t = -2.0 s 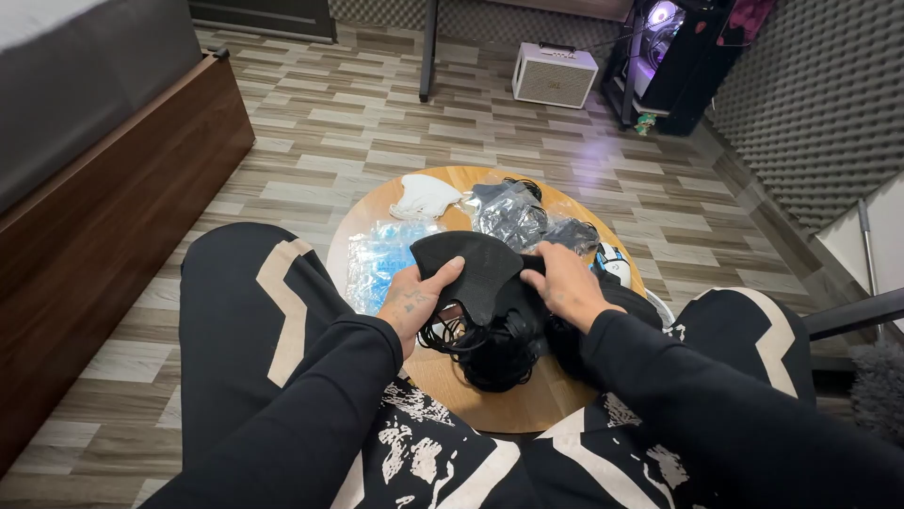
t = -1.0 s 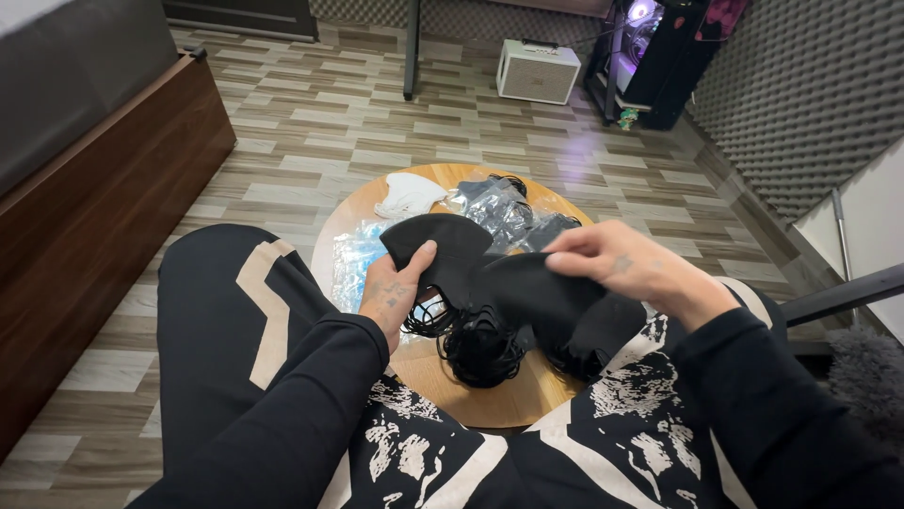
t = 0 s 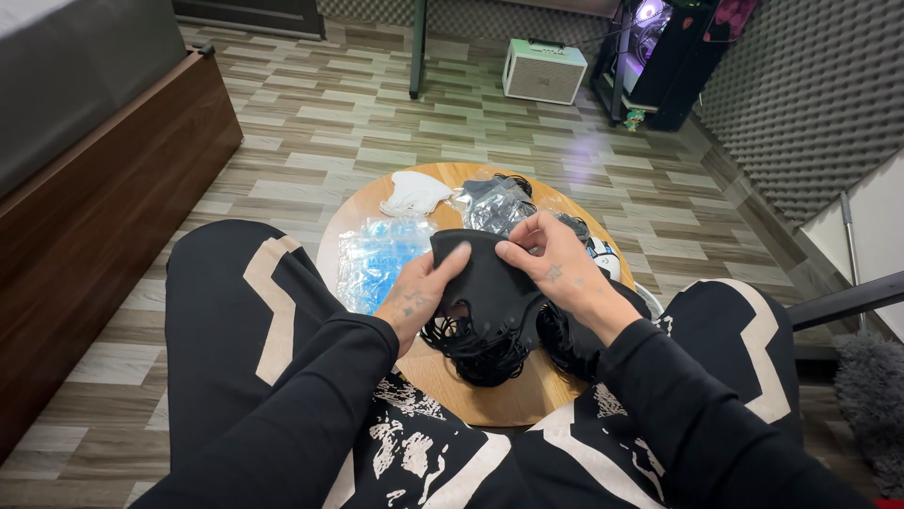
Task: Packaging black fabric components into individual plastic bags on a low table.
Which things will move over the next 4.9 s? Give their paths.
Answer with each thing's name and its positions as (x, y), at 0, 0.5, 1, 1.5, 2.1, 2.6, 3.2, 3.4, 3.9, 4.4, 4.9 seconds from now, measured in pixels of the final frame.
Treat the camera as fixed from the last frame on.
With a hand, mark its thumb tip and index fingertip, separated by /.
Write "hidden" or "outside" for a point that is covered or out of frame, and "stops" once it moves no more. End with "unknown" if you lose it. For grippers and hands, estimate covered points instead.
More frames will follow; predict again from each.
stack of black fabric masks: (480, 279) (485, 277) (483, 281) (456, 268) (466, 270) (459, 266) (453, 279) (462, 279) (477, 280) stops
black fabric mask: hidden hidden hidden (511, 294) (512, 293) (527, 249) (476, 275) (476, 273) (481, 281) hidden hidden
left hand: (471, 249)/(472, 263) (446, 229)/(453, 226) (457, 236)/(470, 251) (443, 251)/(436, 264) (454, 257)/(446, 266) (446, 253)/(439, 265) (453, 264)/(448, 270) (464, 258)/(462, 275) (462, 250)/(467, 272) (444, 229)/(450, 224) (443, 225)/(463, 234)
right hand: (499, 248)/(511, 241) (512, 247)/(502, 253) (510, 249)/(493, 258) (514, 255)/(516, 249) (517, 282)/(531, 266) (548, 229)/(554, 225) (501, 252)/(507, 250) (500, 248)/(511, 249) (497, 244)/(510, 236) (514, 245)/(499, 251) (510, 246)/(498, 272)

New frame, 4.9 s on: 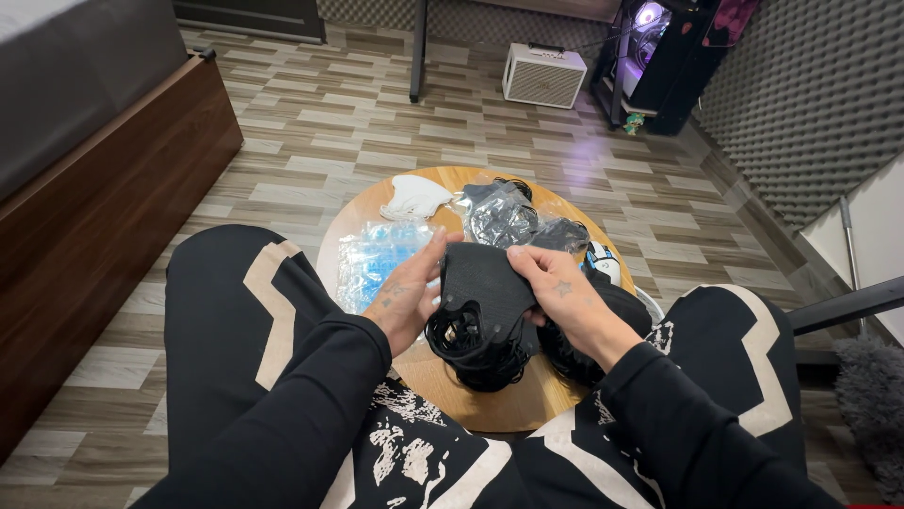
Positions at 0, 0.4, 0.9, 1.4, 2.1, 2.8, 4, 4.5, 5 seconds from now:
stack of black fabric masks: (484, 284) (474, 275) (459, 264) (456, 265) (459, 259) (474, 283) (483, 283) (478, 277) (459, 268)
black fabric mask: hidden hidden (502, 294) (508, 291) (525, 320) (484, 281) hidden hidden hidden
left hand: (445, 228)/(464, 237) (464, 261)/(454, 277) (447, 252)/(440, 265) (447, 255)/(441, 267) (455, 252)/(449, 265) (478, 267)/(472, 284) (443, 233)/(459, 238) (465, 265)/(456, 275) (446, 257)/(437, 265)
right hand: (511, 250)/(499, 275) (515, 229)/(504, 247) (501, 306)/(516, 270) (520, 276)/(530, 263) (547, 309)/(541, 309) (504, 260)/(512, 260) (507, 254)/(493, 254) (510, 238)/(502, 244) (508, 294)/(524, 264)

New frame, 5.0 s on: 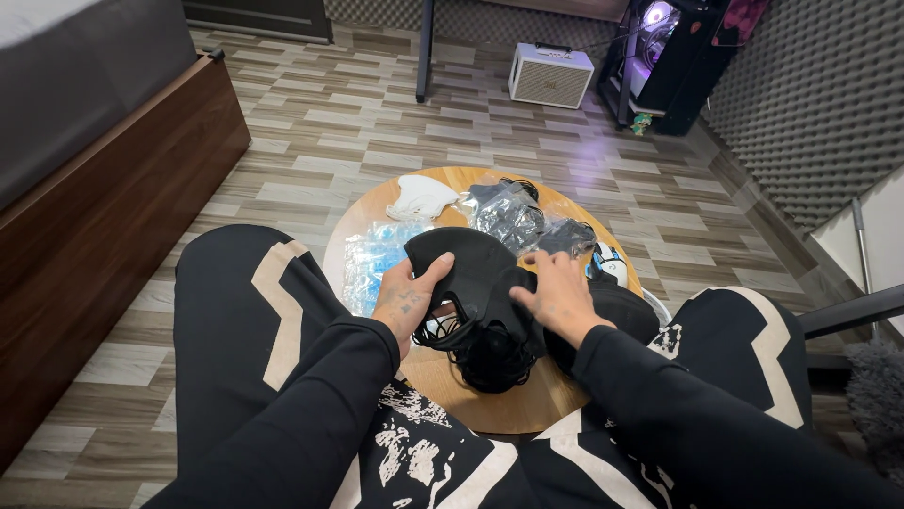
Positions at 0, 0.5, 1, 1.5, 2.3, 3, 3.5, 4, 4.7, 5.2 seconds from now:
stack of black fabric masks: (465, 266) (456, 266) (457, 267) (452, 260) (471, 280) (499, 284) (500, 286) (500, 272) (525, 288) (528, 290)
black fabric mask: (511, 297) (513, 293) (518, 292) (544, 307) (490, 270) hidden hidden hidden hidden hidden
left hand: (451, 255)/(442, 263) (443, 256)/(437, 265) (445, 257)/(437, 265) (443, 248)/(434, 259) (461, 239)/(474, 269) (466, 236)/(471, 239) (461, 233)/(476, 236) (472, 261)/(465, 260) (388, 311)/(340, 296) (395, 285)/(360, 284)
right hand: (514, 292)/(530, 262) (531, 283)/(536, 268) (542, 274)/(542, 269) (569, 279)/(563, 279) (516, 253)/(524, 256) (516, 252)/(508, 257) (516, 253)/(503, 266) (519, 252)/(518, 249) (534, 269)/(538, 277) (535, 272)/(540, 284)

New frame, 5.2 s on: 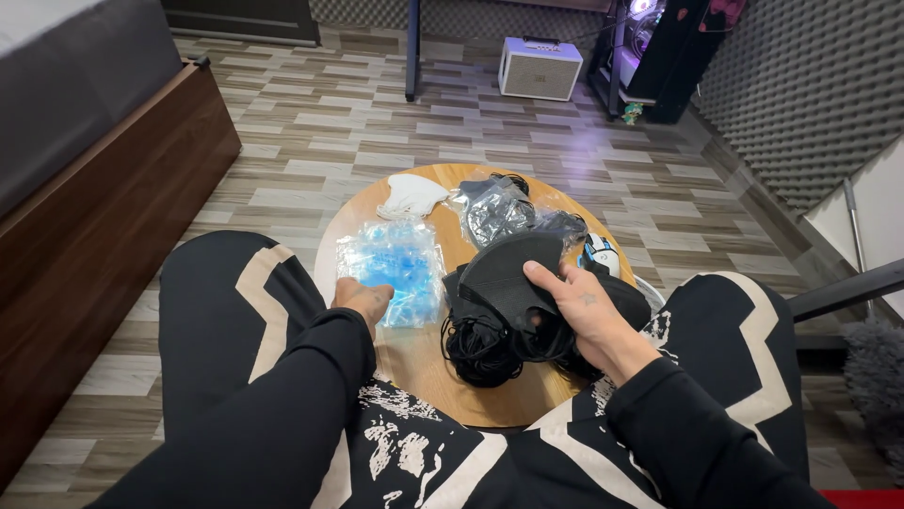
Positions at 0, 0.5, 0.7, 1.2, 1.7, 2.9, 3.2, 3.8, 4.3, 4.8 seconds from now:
stack of black fabric masks: (514, 283) (515, 258) (511, 251) (516, 301) (566, 214) (521, 266) (504, 291) (509, 260) (487, 273) (480, 268)
clear plastic bag: (391, 273) (395, 203) (440, 197) (475, 256) (488, 273) (489, 276) (491, 281) (495, 260) (497, 269) (487, 263)
left hand: (386, 285)/(352, 285) (393, 207)/(393, 202) (431, 221)/(431, 213) (450, 236)/(447, 243) (484, 250)/(473, 247) (499, 258)/(488, 224) (518, 264)/(525, 230) (476, 244)/(467, 239) (492, 261)/(480, 265) (484, 252)/(464, 249)
right hand: (520, 265)/(527, 276) (524, 243)/(519, 262) (530, 235)/(515, 249) (523, 286)/(524, 279) (572, 201)/(588, 194) (530, 264)/(550, 275) (526, 282)/(533, 290) (536, 253)/(538, 265) (507, 250)/(513, 273) (538, 258)/(537, 275)

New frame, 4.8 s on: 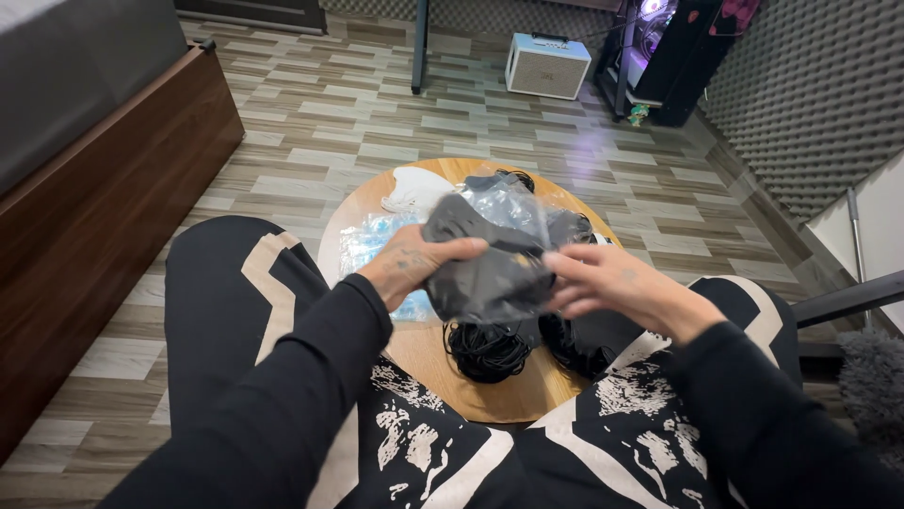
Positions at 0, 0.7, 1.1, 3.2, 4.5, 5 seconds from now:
stack of black fabric masks: (483, 262) (487, 234) (513, 235) hidden hidden hidden
clear plastic bag: (490, 257) (494, 228) (520, 222) hidden hidden hidden
left hand: (488, 246)/(467, 242) (484, 216)/(465, 227) (507, 221)/(489, 232) (377, 209)/(377, 211) (387, 217)/(384, 220) (435, 272)/(435, 270)
right hand: (542, 254)/(540, 270) (573, 218)/(567, 224) (533, 240)/(532, 245) outside (868, 283)/(860, 272) (544, 265)/(547, 249)

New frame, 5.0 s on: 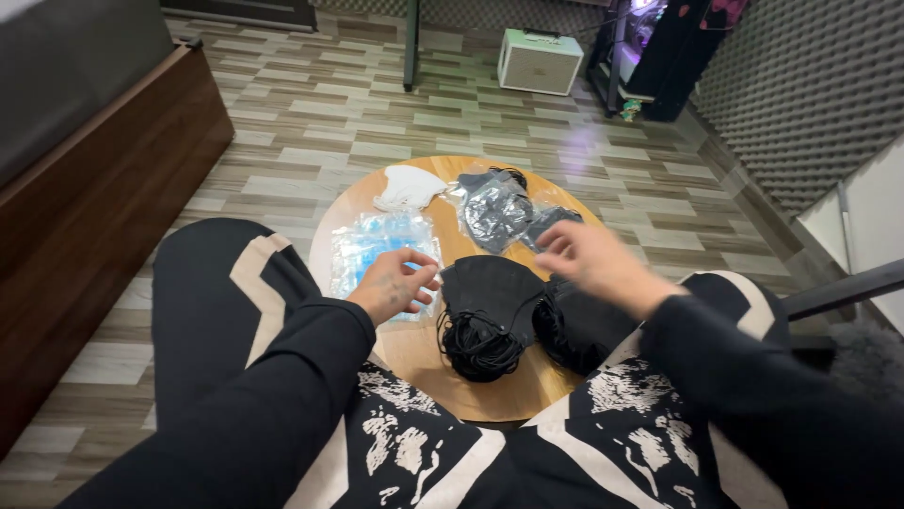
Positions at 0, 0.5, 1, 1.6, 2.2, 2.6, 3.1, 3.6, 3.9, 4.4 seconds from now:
black fabric mask: (492, 287) (490, 286) (500, 251) (459, 267) (457, 265) (459, 264) (443, 254) (436, 258) (449, 273) (468, 279)
black fabric mask: hidden hidden hidden (508, 294) (507, 284) (510, 276) (531, 269) (516, 243) (472, 264) (479, 274)
left hand: (434, 270)/(434, 267) (439, 271)/(438, 270) (460, 236)/(454, 238) (452, 242)/(456, 259) (448, 242)/(452, 256) (446, 238)/(452, 256) (422, 222)/(431, 240) (412, 231)/(417, 248) (451, 242)/(455, 260) (445, 229)/(458, 252)
right hand: (542, 264)/(546, 248) (513, 293)/(530, 265) (531, 238)/(536, 227) (519, 254)/(523, 250) (511, 288)/(525, 263) (529, 259)/(533, 253) (560, 246)/(560, 241) (535, 228)/(540, 227) (499, 247)/(506, 246) (497, 249)/(500, 243)

